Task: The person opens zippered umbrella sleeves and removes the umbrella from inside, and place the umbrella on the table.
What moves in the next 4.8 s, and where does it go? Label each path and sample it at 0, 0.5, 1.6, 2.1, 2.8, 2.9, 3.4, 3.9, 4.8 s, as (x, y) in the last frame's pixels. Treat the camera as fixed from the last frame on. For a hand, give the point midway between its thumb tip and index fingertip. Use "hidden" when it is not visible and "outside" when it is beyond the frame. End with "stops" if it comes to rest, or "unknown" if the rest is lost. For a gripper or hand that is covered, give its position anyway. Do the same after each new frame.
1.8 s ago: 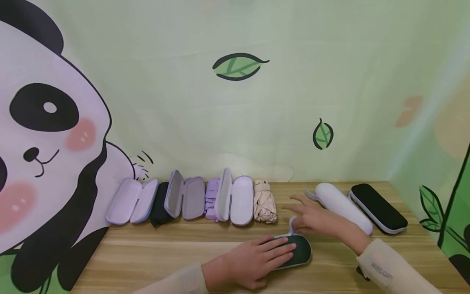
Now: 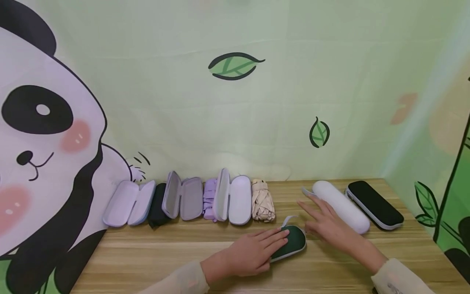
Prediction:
dark green zippered case: (277, 246) (277, 245) (280, 240) (284, 238) (286, 236) (286, 237) (287, 238) (289, 237) (294, 232)
left hand: (274, 242) (274, 238) (275, 234) (281, 229) (287, 225) (286, 226) (287, 226) (287, 225) (293, 218)
right hand: (298, 226) (299, 228) (301, 230) (303, 228) (302, 228) (302, 228) (303, 229) (301, 230) (302, 235)

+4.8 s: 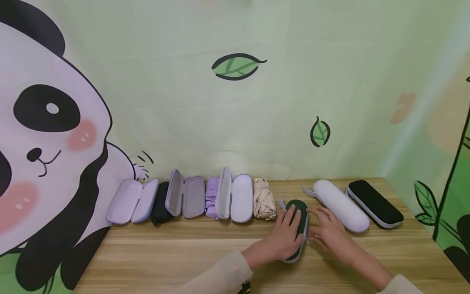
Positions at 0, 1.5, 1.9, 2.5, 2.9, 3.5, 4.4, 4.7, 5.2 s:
dark green zippered case: (295, 230) (309, 242) (309, 241) (298, 230) (296, 230) (296, 226) (297, 230) (297, 230) (298, 225)
left hand: (294, 217) (296, 232) (296, 231) (287, 223) (286, 221) (286, 218) (287, 226) (284, 229) (287, 224)
right hand: (302, 233) (318, 225) (320, 224) (322, 220) (322, 223) (317, 225) (311, 223) (311, 223) (303, 228)

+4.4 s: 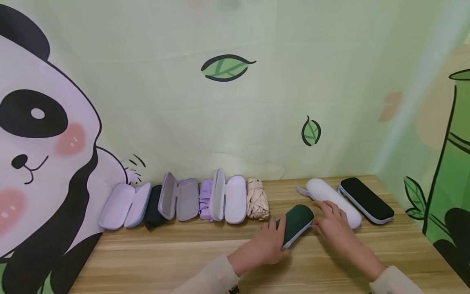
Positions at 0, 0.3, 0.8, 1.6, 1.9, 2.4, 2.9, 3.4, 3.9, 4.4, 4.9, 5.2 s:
dark green zippered case: (291, 229) (291, 229) (292, 224) (291, 223) (291, 223) (292, 222) (300, 230) (312, 249) (311, 247) (303, 235) (295, 217) (294, 217)
left hand: (281, 225) (278, 229) (281, 224) (282, 223) (282, 223) (282, 222) (292, 229) (292, 238) (308, 240) (311, 245) (302, 225) (300, 223)
right hand: (304, 221) (305, 221) (297, 227) (294, 230) (294, 228) (298, 208) (301, 202) (304, 203) (306, 204) (307, 203) (303, 204) (303, 204)

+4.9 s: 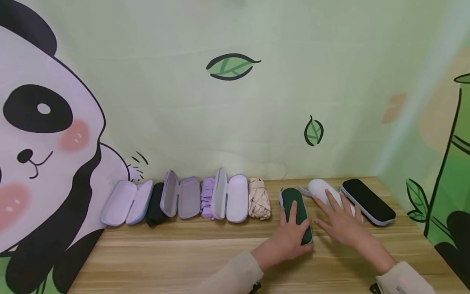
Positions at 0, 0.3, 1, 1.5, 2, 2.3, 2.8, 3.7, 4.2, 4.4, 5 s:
dark green zippered case: (297, 217) (295, 217) (295, 217) (297, 217) (302, 217) (301, 220) (308, 225) (300, 226) stops
left hand: (304, 225) (302, 223) (300, 223) (300, 224) (297, 210) (283, 218) (286, 226) (286, 242) (292, 237) (291, 236) (290, 234)

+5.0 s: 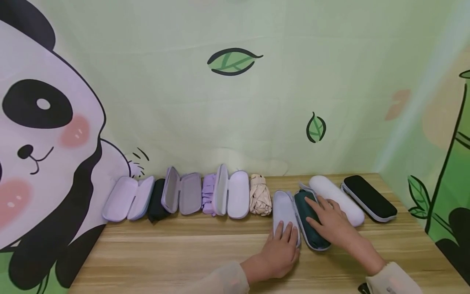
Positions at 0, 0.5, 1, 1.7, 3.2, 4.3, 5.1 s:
dark green zippered case: (301, 220) (301, 220) (300, 220) (301, 219) (293, 215) (291, 213) (286, 187)
dark teal folded umbrella: (311, 220) (312, 219) (312, 219) (313, 218) (331, 237) (329, 230) (315, 201)
left hand: (291, 231) (291, 229) (291, 229) (290, 229) (282, 225) (331, 233) (312, 201)
right hand: (298, 204) (298, 204) (298, 204) (296, 202) (313, 216) (344, 200) (344, 200)

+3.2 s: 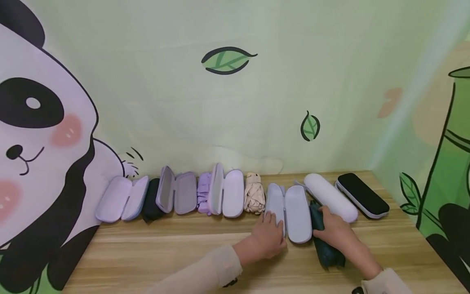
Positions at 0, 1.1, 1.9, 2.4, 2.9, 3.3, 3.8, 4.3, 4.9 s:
dark green zippered case: (288, 213) (286, 211) (281, 186) (282, 183) (281, 184) (280, 183) (278, 184) (277, 189) (277, 189)
dark teal folded umbrella: (325, 234) (323, 227) (309, 199) (307, 193) (303, 192) (304, 192) (300, 193) stops
left hand: (277, 223) (325, 230) (306, 199) (303, 194) (299, 193) (307, 199) (304, 199) (324, 200) (339, 211)
right hand: (308, 214) (338, 197) (338, 198) (336, 197) (338, 198) (340, 198) (339, 198) (344, 197) (350, 197)

